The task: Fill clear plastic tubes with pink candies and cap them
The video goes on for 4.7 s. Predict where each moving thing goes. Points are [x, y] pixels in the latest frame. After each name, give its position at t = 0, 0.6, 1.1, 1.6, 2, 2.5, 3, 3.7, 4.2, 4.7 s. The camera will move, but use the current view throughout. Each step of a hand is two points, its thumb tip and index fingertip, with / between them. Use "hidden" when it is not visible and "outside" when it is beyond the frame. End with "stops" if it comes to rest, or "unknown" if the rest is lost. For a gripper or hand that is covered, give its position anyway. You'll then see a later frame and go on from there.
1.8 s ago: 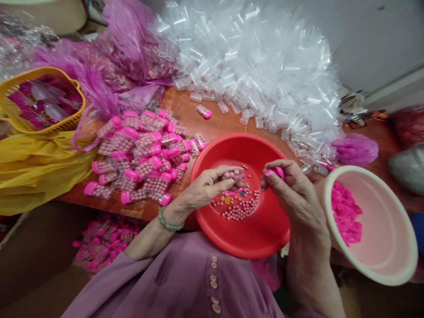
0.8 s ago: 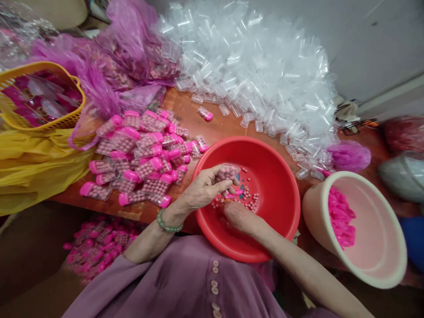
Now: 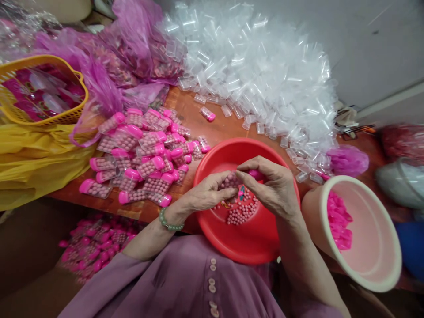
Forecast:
clear plastic candy tube: [231, 180] [233, 181] [231, 180] [228, 176] [229, 179] [228, 179] [261, 160] [241, 177] [230, 189] [192, 159]
pink plastic cap: [254, 174] [264, 162] [238, 169] [234, 165] [235, 165] [235, 167] [274, 149] [248, 163] [237, 175] [198, 149]
left hand: [247, 191]/[237, 193] [246, 188]/[244, 185] [245, 190]/[237, 191] [243, 181]/[236, 185] [228, 162]/[238, 181] [224, 157]/[247, 177] [220, 155]/[238, 163] [243, 200]/[247, 148] [253, 203]/[241, 159] [203, 157]/[199, 143]
right hand: [238, 173]/[237, 174] [256, 165]/[259, 151] [239, 166]/[237, 163] [240, 164]/[235, 159] [215, 188]/[235, 152] [216, 186]/[233, 157] [234, 168]/[264, 140] [223, 185]/[243, 153] [226, 198]/[232, 164] [215, 185]/[217, 153]

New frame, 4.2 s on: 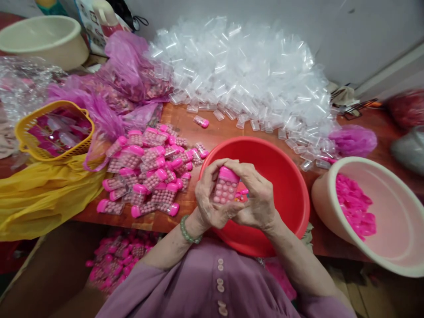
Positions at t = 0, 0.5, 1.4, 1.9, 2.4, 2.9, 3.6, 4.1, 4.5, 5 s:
red plastic basin: [254, 197] [254, 197] [254, 197] [251, 191] [248, 187] [248, 187] [254, 184] [268, 180] [279, 183] [272, 182]
clear plastic candy tube: [225, 189] [189, 166] hidden hidden hidden hidden hidden hidden hidden hidden
pink plastic cap: [229, 175] [193, 157] hidden hidden hidden hidden hidden hidden hidden hidden
clear plastic candy tube: hidden hidden hidden hidden [304, 168] [284, 180] [258, 196] [254, 206] [238, 210] [229, 214]
pink plastic cap: hidden hidden [259, 194] [259, 194] [251, 206] [240, 191] [221, 166] [265, 159] [274, 163] [253, 159]
left hand: [245, 198]/[231, 160] [198, 164]/[194, 151] [225, 188]/[229, 171] unknown
right hand: [223, 198]/[223, 166] [215, 188]/[211, 158] [237, 201]/[236, 200] [300, 159]/[302, 156] [298, 158]/[296, 150] [263, 182]/[258, 182] [263, 196]/[261, 198] [260, 210]/[256, 212] [240, 224]/[232, 220] [233, 227]/[221, 213]

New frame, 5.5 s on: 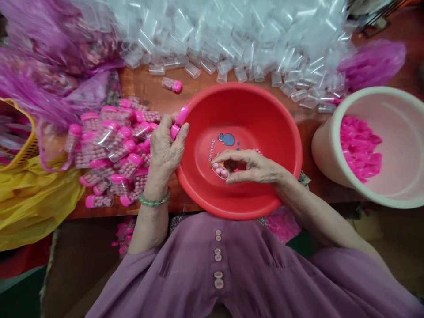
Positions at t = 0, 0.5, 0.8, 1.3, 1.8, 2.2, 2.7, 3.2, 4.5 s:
clear plastic candy tube: [221, 170] [246, 152] [240, 154] [226, 151] [228, 155] [226, 156] [202, 145] [206, 139] [255, 160]
pink plastic cap: [178, 124] hidden hidden hidden hidden hidden [221, 162] hidden [270, 143]
left hand: [187, 125]/[183, 130] [217, 168]/[216, 144] [242, 157]/[247, 148] [230, 156]/[234, 154] [232, 157]/[232, 163] [232, 162]/[233, 162] [215, 143]/[212, 146] [219, 155]/[219, 134] [262, 167]/[267, 153]
right hand: [224, 183]/[211, 167] [256, 156]/[242, 136] [246, 161]/[232, 140] [235, 156]/[222, 140] [231, 159]/[239, 154] [229, 166]/[228, 146] [241, 148]/[245, 148] [219, 157]/[218, 151] [268, 144]/[267, 138]

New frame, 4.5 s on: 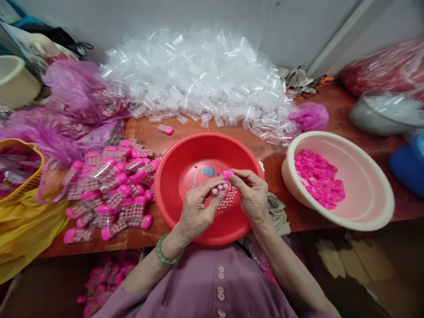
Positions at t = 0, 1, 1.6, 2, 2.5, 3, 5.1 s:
clear plastic candy tube: [219, 188] [211, 188] [212, 187] [207, 187] [207, 186] [207, 188] hidden
pink plastic cap: [228, 175] [214, 181] [212, 181] [208, 179] [209, 176] [207, 179] hidden
left hand: [225, 193]/[228, 183] [217, 194]/[220, 194] [218, 193]/[220, 194] [216, 189]/[213, 194] [216, 186]/[217, 190] [215, 188]/[217, 196] [172, 185]/[164, 173]
right hand: [228, 176]/[229, 171] [219, 183]/[214, 172] [217, 182]/[214, 176] [213, 181]/[209, 175] [207, 194]/[204, 167] [206, 196]/[202, 169] [239, 123]/[244, 123]

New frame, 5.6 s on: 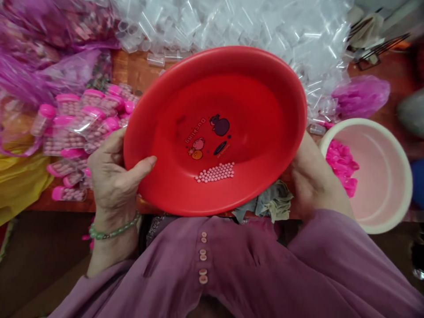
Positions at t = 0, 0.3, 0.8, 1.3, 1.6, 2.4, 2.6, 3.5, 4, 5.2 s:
red plastic basin: [215, 132] [205, 134] [200, 137] [216, 136] [220, 132] [221, 132] [219, 131] [219, 134] [217, 146] [216, 155]
clear plastic candy tube: hidden hidden [236, 160] [231, 163] [220, 173] [194, 183] [189, 185] [193, 180] [206, 167] [199, 154]
left hand: [159, 154]/[141, 126] [149, 155]/[131, 129] [146, 157]/[134, 123] [161, 159]/[158, 117] [170, 159]/[167, 110] [184, 167]/[170, 125] [181, 166]/[169, 126] [170, 156]/[160, 128] [164, 142]/[160, 127] [202, 164]/[209, 155]

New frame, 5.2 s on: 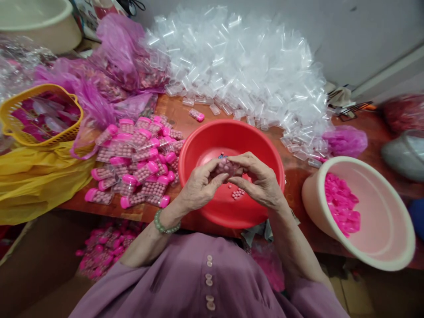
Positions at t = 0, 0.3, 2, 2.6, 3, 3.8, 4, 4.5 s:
clear plastic candy tube: [229, 168] [227, 170] [243, 168] [234, 170] [223, 174] [218, 171] stops
pink plastic cap: hidden hidden hidden [314, 188] [253, 175] [237, 194] [234, 198] [233, 192]
left hand: [230, 175]/[234, 170] [232, 178]/[237, 167] [244, 181]/[254, 160] [242, 181]/[244, 174] [237, 183]/[233, 176] [237, 182]/[229, 168] [237, 186]/[231, 166] [219, 159]/[231, 169]

